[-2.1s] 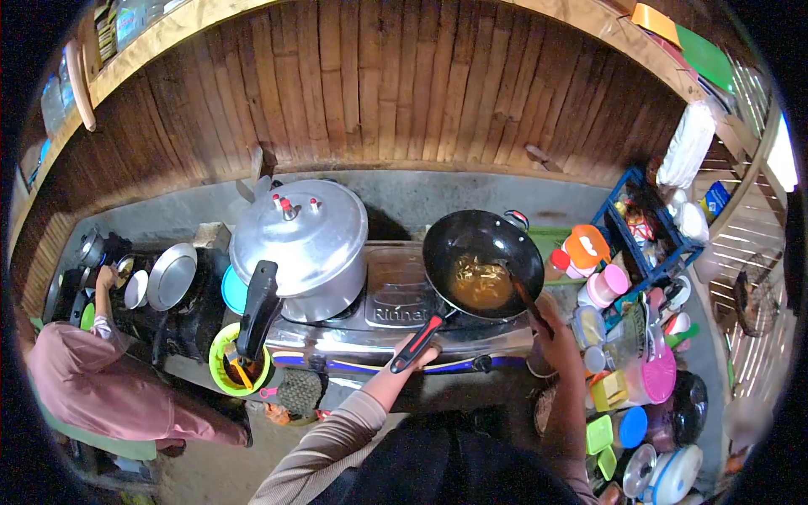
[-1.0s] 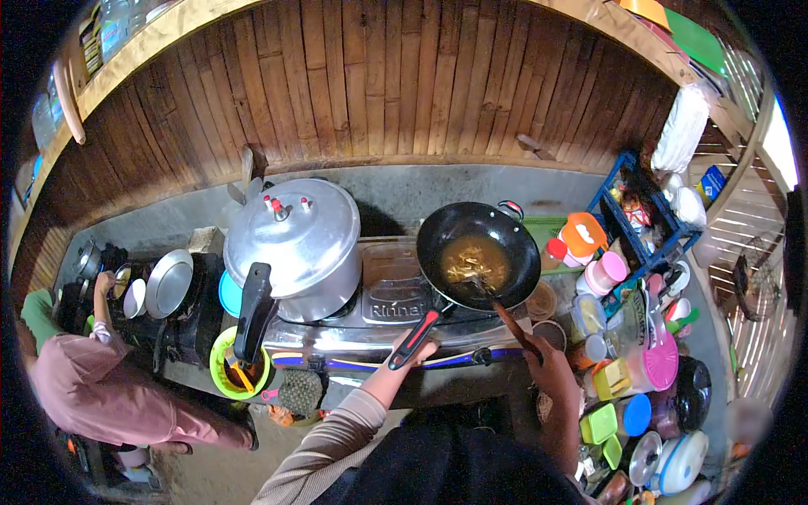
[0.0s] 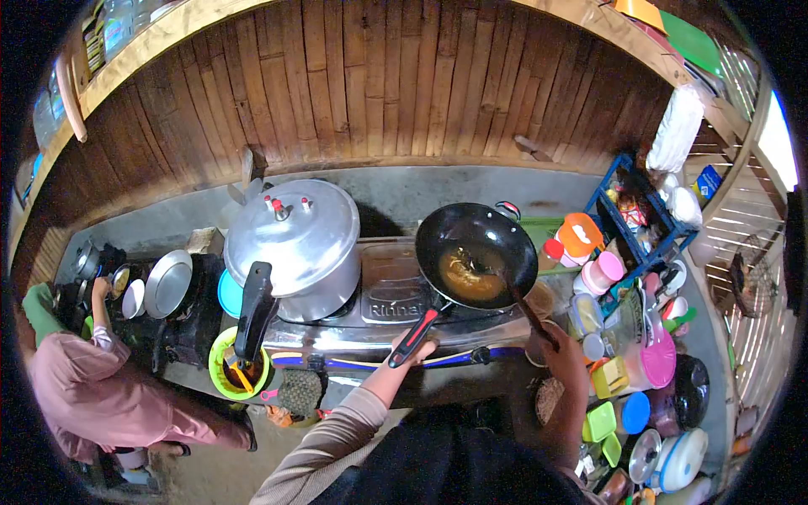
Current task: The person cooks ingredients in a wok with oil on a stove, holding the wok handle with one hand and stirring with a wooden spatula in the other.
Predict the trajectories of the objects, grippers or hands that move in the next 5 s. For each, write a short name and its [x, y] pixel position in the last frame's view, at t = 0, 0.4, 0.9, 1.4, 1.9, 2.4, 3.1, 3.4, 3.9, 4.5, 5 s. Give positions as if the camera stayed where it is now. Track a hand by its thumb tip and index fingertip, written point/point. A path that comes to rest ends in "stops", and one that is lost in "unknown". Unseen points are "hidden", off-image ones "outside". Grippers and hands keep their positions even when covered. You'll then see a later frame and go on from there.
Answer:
wooden-handled spatula: [524, 306] [537, 327] [507, 308] [506, 277] [531, 320] [539, 334] [506, 288] [514, 287] [525, 327] [527, 337] [509, 308]
right hand: [542, 338]/[545, 320] [571, 363]/[571, 344] [528, 337]/[530, 320] [518, 302]/[522, 288] [552, 350]/[555, 333] [565, 371]/[568, 352] [510, 301]/[514, 287] [527, 314]/[530, 299] [551, 367]/[553, 351] [551, 372]/[554, 357] [531, 341]/[533, 323]

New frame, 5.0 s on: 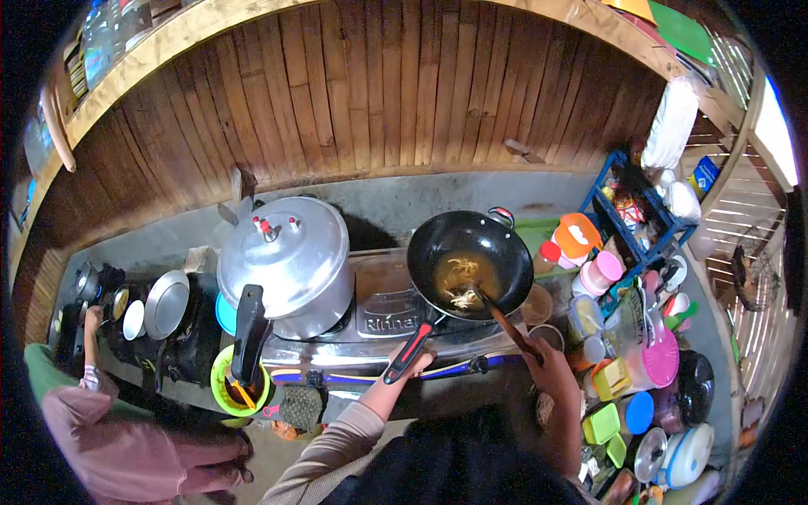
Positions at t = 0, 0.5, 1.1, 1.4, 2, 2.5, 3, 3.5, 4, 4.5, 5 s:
wooden-handled spatula: [502, 321] [507, 275] [538, 315] [545, 325] [512, 315] [504, 281] [538, 312] [551, 327] [539, 324] [506, 286] [527, 299]
left hand: [432, 348]/[425, 356] [438, 347]/[433, 350] [433, 348]/[432, 337] [431, 352]/[429, 339] [424, 340]/[426, 329] [412, 346]/[419, 335] [427, 350]/[427, 336] stops
right hand: [526, 353]/[528, 334] [521, 300]/[522, 285] [566, 345]/[564, 328] [578, 354]/[575, 338] [538, 339]/[535, 323] [518, 303]/[520, 288] [564, 336]/[562, 320] [581, 345]/[578, 328] [567, 347]/[564, 329] [525, 310]/[524, 295] [551, 322]/[550, 308]

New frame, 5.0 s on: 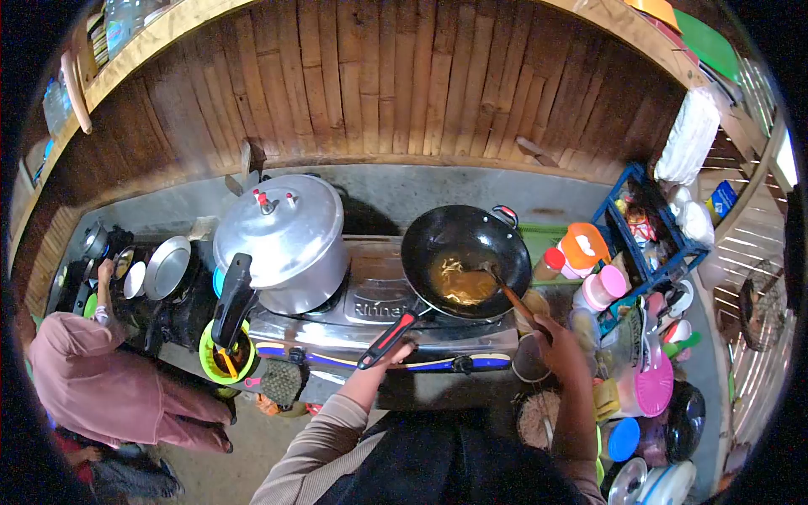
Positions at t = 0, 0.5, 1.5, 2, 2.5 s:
wooden-handled spatula: [516, 302] [523, 330] [501, 321] [492, 281] [516, 321]
right hand: [538, 330]/[539, 315] [559, 365]/[558, 352] [530, 354]/[530, 336] [507, 306]/[509, 291] [542, 348]/[543, 330]

